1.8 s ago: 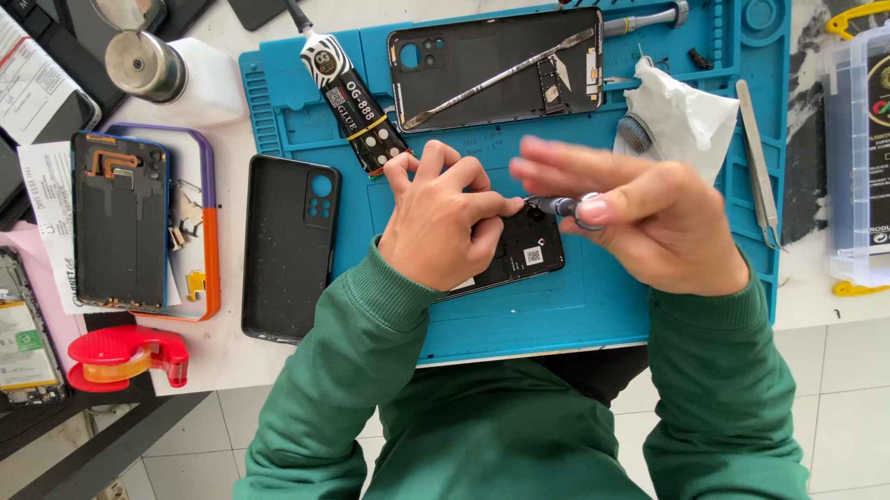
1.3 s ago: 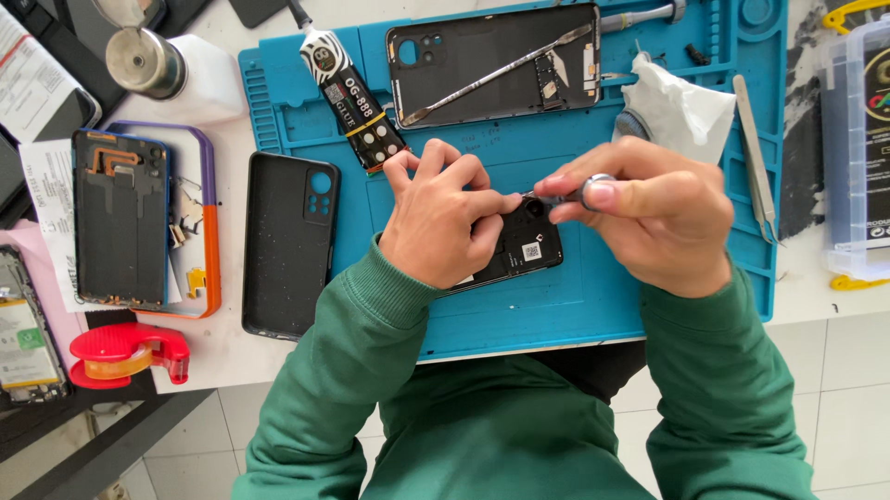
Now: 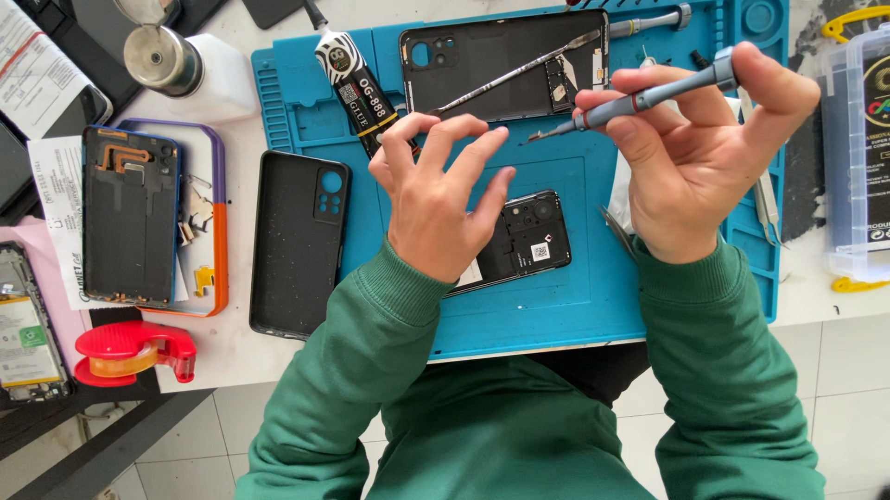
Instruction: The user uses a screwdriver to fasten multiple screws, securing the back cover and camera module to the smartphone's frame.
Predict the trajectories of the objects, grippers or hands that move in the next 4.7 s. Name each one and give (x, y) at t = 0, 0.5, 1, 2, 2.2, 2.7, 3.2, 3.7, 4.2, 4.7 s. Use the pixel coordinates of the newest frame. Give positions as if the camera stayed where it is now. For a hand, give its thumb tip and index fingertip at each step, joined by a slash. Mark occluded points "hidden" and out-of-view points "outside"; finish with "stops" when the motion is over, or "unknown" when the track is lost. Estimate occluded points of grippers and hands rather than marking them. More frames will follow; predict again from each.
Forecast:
blue-grey precision screwdriver: (637, 101) (637, 110) (639, 110) (634, 126) (620, 125) (655, 87) (729, 147) (631, 170) (611, 171) (622, 186)
left hand: (506, 166)/(500, 135) (520, 166)/(512, 168) (525, 171)/(520, 176) (517, 171)/(505, 184) (521, 172)/(504, 187) (558, 213)/(552, 201) unknown
right hand: (616, 116)/(728, 71) (620, 119)/(742, 60) (616, 109)/(741, 53) (599, 151)/(724, 93) (587, 162)/(695, 84) (630, 118)/(765, 30) (680, 157)/(849, 102) (604, 188)/(698, 129) (585, 192)/(650, 144) (636, 202)/(678, 187)

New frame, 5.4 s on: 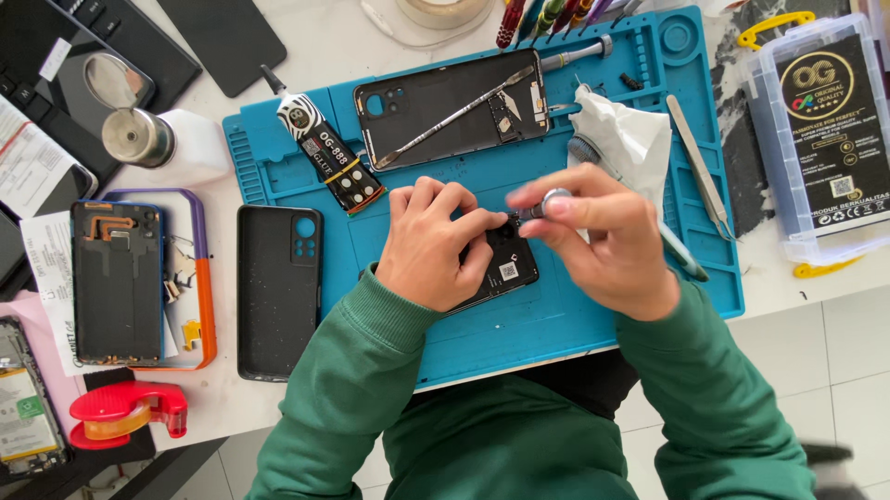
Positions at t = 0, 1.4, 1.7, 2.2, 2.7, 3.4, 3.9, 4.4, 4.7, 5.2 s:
blue-grey precision screwdriver: (535, 210) (595, 110) (598, 156) (594, 168) (588, 173) (590, 216) (577, 220) (572, 236) (576, 239) (561, 253)
left hand: (477, 234)/(504, 220) (467, 188)/(464, 175) (488, 195)/(486, 200) (491, 201)/(485, 213) (493, 210)/(480, 220) (510, 248)/(506, 225) (513, 265)/(504, 216) stops
right hand: (536, 224)/(548, 216) (577, 129)/(660, 75) (574, 175)/(674, 127) (567, 188)/(673, 143) (561, 191)/(665, 146) (577, 235)/(635, 203) (565, 241)/(611, 211) (578, 254)/(609, 240) (589, 248)/(608, 246) (540, 255)/(561, 264)

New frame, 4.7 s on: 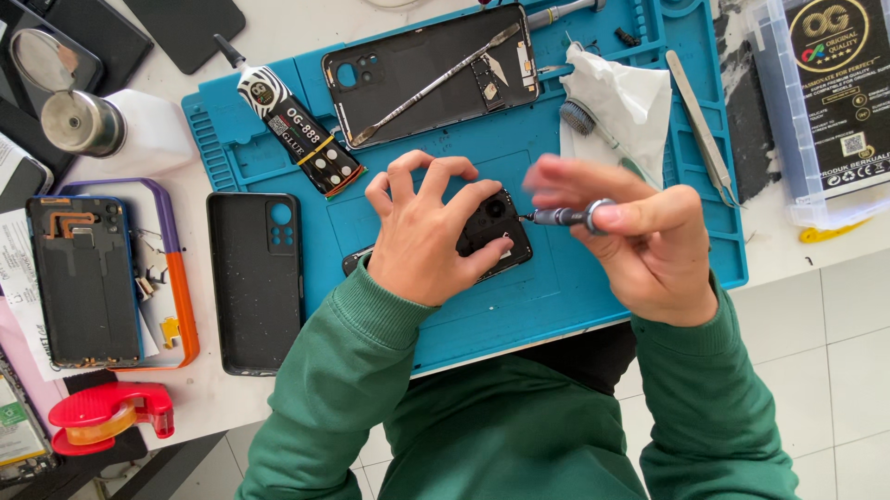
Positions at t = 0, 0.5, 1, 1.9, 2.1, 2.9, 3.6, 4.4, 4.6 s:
blue-grey precision screwdriver: (567, 217) (551, 232) (561, 216) (570, 8) (568, 4) (552, 54) (551, 59) (551, 70) (555, 70)
left hand: (506, 243)/(495, 192) (507, 240)/(494, 190) (504, 241)/(494, 191) (492, 196)/(456, 139) (494, 192)/(454, 135) (467, 159)/(461, 159) (462, 162)/(462, 164) (460, 179)/(455, 183) (456, 180)/(451, 182)
right hand: (581, 226)/(601, 223) (530, 235)/(551, 245) (565, 226)/(577, 228) (559, 23)/outside (556, 22)/outside (543, 70)/outside (547, 76)/outside (549, 93)/outside (555, 91)/outside

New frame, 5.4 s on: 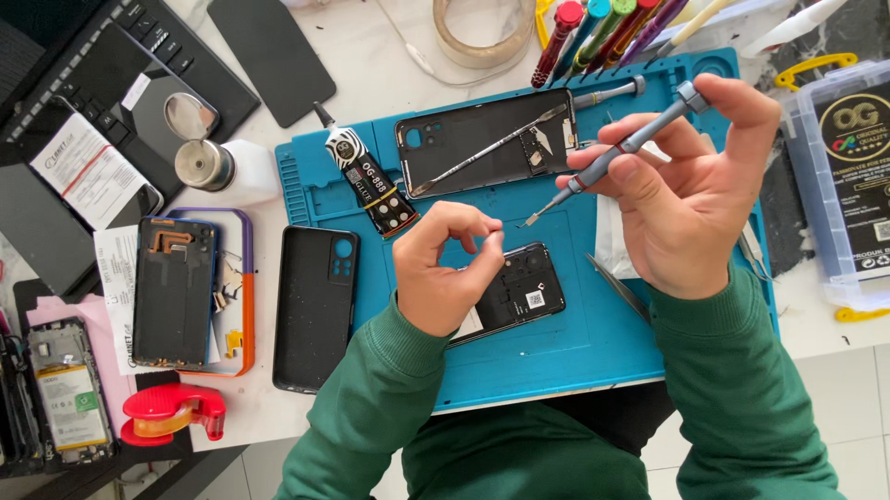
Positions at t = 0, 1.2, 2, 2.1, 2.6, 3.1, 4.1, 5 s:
blue-grey precision screwdriver: (617, 151) (620, 153) (618, 164) (615, 173) (602, 172) (582, 264) (558, 283) (563, 281)
left hand: (495, 232)/(484, 239) (512, 229)/(512, 220) (519, 229)/(510, 228) (515, 228)/(507, 228) (511, 224)/(503, 215) (507, 235)/(496, 235) (513, 273)/(499, 268) (514, 273)/(500, 270)
right hand: (617, 160)/(696, 96) (618, 161)/(698, 94) (609, 172)/(702, 115) (598, 183)/(700, 134) (573, 192)/(669, 143) (580, 281)/(617, 260) (557, 304)/(575, 287) (539, 299)/(580, 286)

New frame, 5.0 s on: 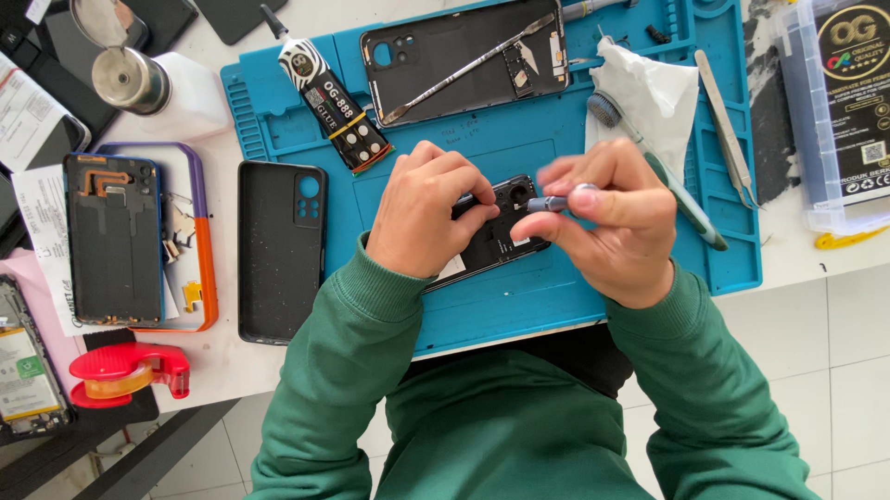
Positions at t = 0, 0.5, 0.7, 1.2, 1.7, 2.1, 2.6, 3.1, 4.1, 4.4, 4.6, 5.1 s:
blue-grey precision screwdriver: (555, 203) (537, 209) (544, 206) (628, 203) (617, 209) (602, 206) (589, 214) (620, 234) (613, 259) (607, 252) (611, 255) (603, 252)
left hand: (498, 209)/(484, 205) (495, 208)/(482, 204) (497, 207)/(484, 204) (517, 218)/(502, 213) (527, 226)/(511, 215) (525, 222)/(508, 213) (528, 227)/(510, 217) (530, 240)/(522, 182) stops
right hand: (528, 226)/(575, 203) (553, 215)/(548, 217) (544, 208)/(551, 214) (598, 214)/(708, 200) (592, 223)/(699, 207) (574, 222)/(675, 206) (577, 236)/(647, 212) (611, 254)/(670, 235) (625, 264)/(638, 276) (625, 272)/(645, 266) (598, 274)/(647, 268) (575, 277)/(617, 270)

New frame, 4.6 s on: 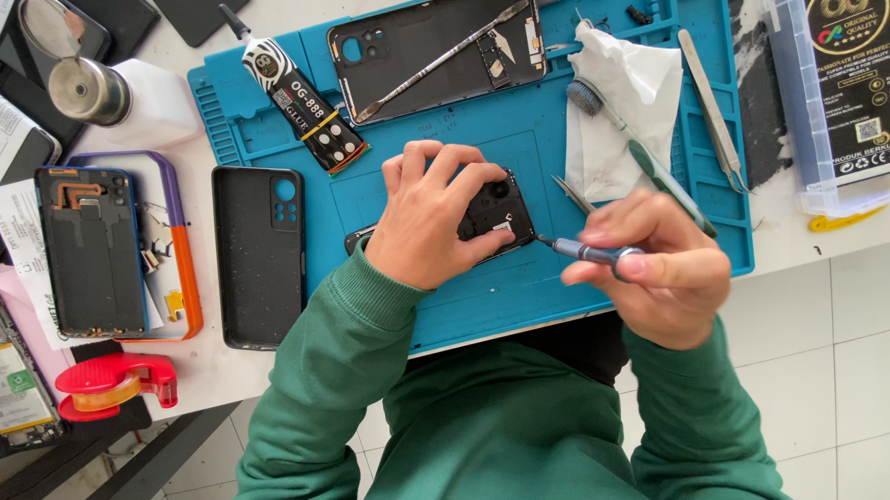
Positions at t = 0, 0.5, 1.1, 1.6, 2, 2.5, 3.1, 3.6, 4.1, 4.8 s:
blue-grey precision screwdriver: (587, 251) (579, 249) (573, 248) (569, 265) (563, 230) outside outside (534, 39) (567, 33) (546, 56)
left hand: (509, 238)/(499, 176) (510, 237)/(498, 176) (510, 239)/(499, 171) (501, 232)/(496, 170) (505, 236)/(495, 172) (490, 184)/(451, 120) (485, 167)/(450, 112) (462, 148)/(453, 149) (447, 157)/(437, 157) (459, 161)/(415, 114)
right hand: (577, 270)/(622, 265) (553, 274)/(592, 267) (580, 266)/(597, 262) (553, 272)/(559, 289) (545, 240)/(578, 230) (538, 16)/outside (548, 22)/outside (518, 62)/outside (551, 65)/outside (528, 88)/outside

